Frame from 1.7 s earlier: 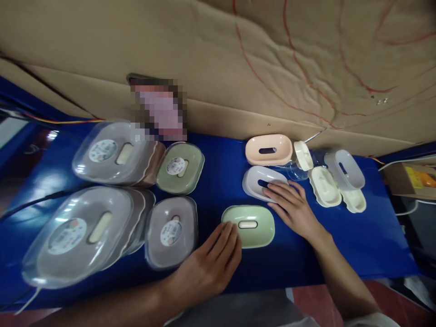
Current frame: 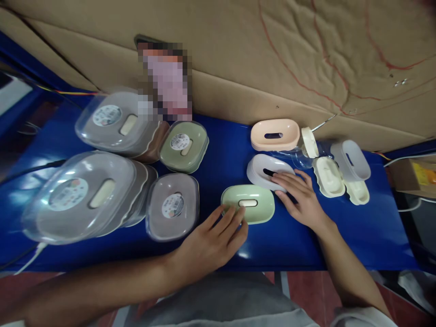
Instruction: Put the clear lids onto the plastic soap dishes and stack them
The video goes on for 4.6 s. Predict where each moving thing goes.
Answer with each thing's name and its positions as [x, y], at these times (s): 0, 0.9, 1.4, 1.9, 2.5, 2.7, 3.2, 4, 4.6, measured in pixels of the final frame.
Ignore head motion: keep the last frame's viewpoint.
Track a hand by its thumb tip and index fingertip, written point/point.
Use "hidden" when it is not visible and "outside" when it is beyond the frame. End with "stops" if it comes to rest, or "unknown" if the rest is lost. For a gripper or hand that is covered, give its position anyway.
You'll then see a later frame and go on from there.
green soap dish: [248, 203] [248, 203] [248, 203] [248, 203] [248, 203] [248, 203] [248, 203] [249, 215] [246, 207]
lavender slotted soap dish: [270, 173] [281, 184] stops
peach slotted soap dish: [275, 135] [275, 135] [262, 130] [230, 132] stops
clear lid with sticker: [298, 158] [296, 154] [302, 157] [263, 170] [264, 174] [261, 173] [265, 172] [251, 216] [248, 207]
left hand: [236, 234]/[245, 222] [232, 233]/[245, 225] [232, 231]/[244, 223] [233, 232]/[244, 225] [233, 235]/[244, 228] [234, 236]/[244, 229] [237, 233]/[245, 225] [236, 230]/[250, 214] [239, 228]/[248, 211]
right hand: [277, 193]/[270, 181] [305, 167]/[307, 154] [322, 179]/[321, 160] [294, 189]/[286, 174] [296, 189]/[291, 173] [283, 191]/[281, 172] [278, 193]/[277, 173] [256, 238]/[251, 214] [256, 229]/[255, 208]

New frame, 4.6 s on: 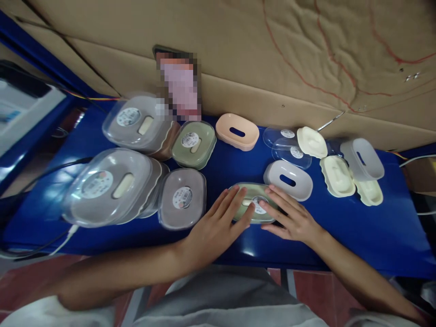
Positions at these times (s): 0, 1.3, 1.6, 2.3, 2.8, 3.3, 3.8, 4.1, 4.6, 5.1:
green soap dish: [252, 203] [189, 155] [194, 143] [184, 138] stops
lavender slotted soap dish: [288, 181] [296, 188] [291, 183] [273, 197] [260, 202] [255, 207] [255, 206] [252, 205] [258, 195] [268, 185]
cream soap dish base: [312, 143] [312, 143] [312, 143] [313, 143] [289, 171] [278, 177] [277, 176] [277, 177] [266, 204] [268, 196]
clear lid with sticker: [253, 203] [190, 150] [192, 139] [183, 134] stops
left hand: [244, 223]/[253, 207] [204, 176]/[185, 155] [202, 159]/[181, 141] [250, 217]/[266, 208] [244, 222]/[251, 213] [242, 227]/[247, 218] [239, 226]/[246, 217] [237, 225]/[245, 215] [241, 219]/[249, 207] [249, 208]/[260, 197]
right hand: [262, 225]/[261, 203] [277, 198]/[280, 175] [277, 196]/[273, 179] [309, 165]/[315, 147] [287, 190]/[274, 177] [301, 181]/[291, 164] [296, 165]/[294, 147] [285, 170]/[281, 153] [273, 209]/[277, 172] [282, 205]/[272, 187]

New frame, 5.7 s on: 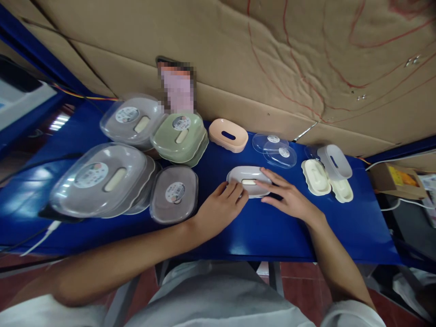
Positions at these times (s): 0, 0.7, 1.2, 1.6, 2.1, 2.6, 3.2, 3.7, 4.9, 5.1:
lavender slotted soap dish: [249, 182] [249, 190] [244, 193] [188, 199] [172, 189] stops
cream soap dish base: [316, 177] [316, 177] [316, 177] [316, 177] [316, 177] [307, 170] [265, 176] [243, 182] [247, 188] [249, 198]
clear lid with sticker: [269, 144] [251, 183] [245, 190] [189, 197] [172, 187] stops
clear lid with sticker: [280, 154] [280, 154] [280, 154] [280, 154] [281, 155] [255, 183] [250, 200] [252, 196] [267, 167] [269, 167]
left hand: [237, 198]/[243, 192] [240, 210]/[253, 188] [238, 212]/[245, 193] [205, 217]/[186, 205] [191, 221]/[167, 210] [245, 223]/[257, 205] [249, 219]/[249, 212] [247, 214]/[247, 210] [231, 208]/[249, 200] [233, 212]/[246, 209]
right hand: [266, 195]/[256, 178] [267, 196]/[267, 178] [260, 207]/[257, 200] [284, 191]/[280, 180] [277, 177]/[282, 159] [298, 178]/[301, 169] [271, 196]/[279, 167] [255, 209]/[262, 177] [275, 181]/[278, 162] [314, 165]/[332, 156]

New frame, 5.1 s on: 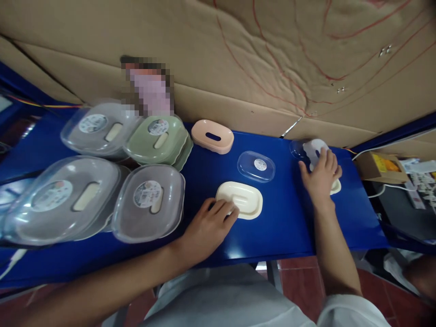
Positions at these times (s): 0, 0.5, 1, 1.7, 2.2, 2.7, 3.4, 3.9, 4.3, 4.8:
peach slotted soap dish: [213, 136] [213, 136] [213, 136] [213, 136] [213, 136] [213, 136] [252, 174] [239, 200] [245, 185] [250, 178]
lavender slotted soap dish: [317, 153] [242, 188] [238, 195] [234, 192] [236, 195] [239, 193] [222, 143] stops
cream soap dish base: [334, 186] [334, 186] [334, 186] [334, 186] [334, 186] [334, 186] [334, 186] [287, 175] [272, 191] [255, 183]
clear lid with sticker: [256, 166] [256, 166] [255, 165] [235, 190] [236, 192] [239, 191] [222, 139] stops
left hand: [223, 216]/[236, 211] [224, 211]/[241, 201] [225, 213]/[232, 207] [224, 206]/[232, 192] [224, 209]/[231, 199] [223, 209]/[231, 200] [238, 182]/[247, 160] [231, 216]/[241, 209] [238, 208]/[248, 205] [242, 196]/[253, 191]
right hand: [302, 160]/[318, 149] [247, 212]/[242, 203] [258, 181]/[253, 165] [238, 212]/[230, 190] [240, 215]/[231, 195] [253, 170]/[236, 159] [261, 197]/[257, 191] [284, 188]/[280, 176] [265, 204]/[272, 166] [265, 196]/[256, 186]

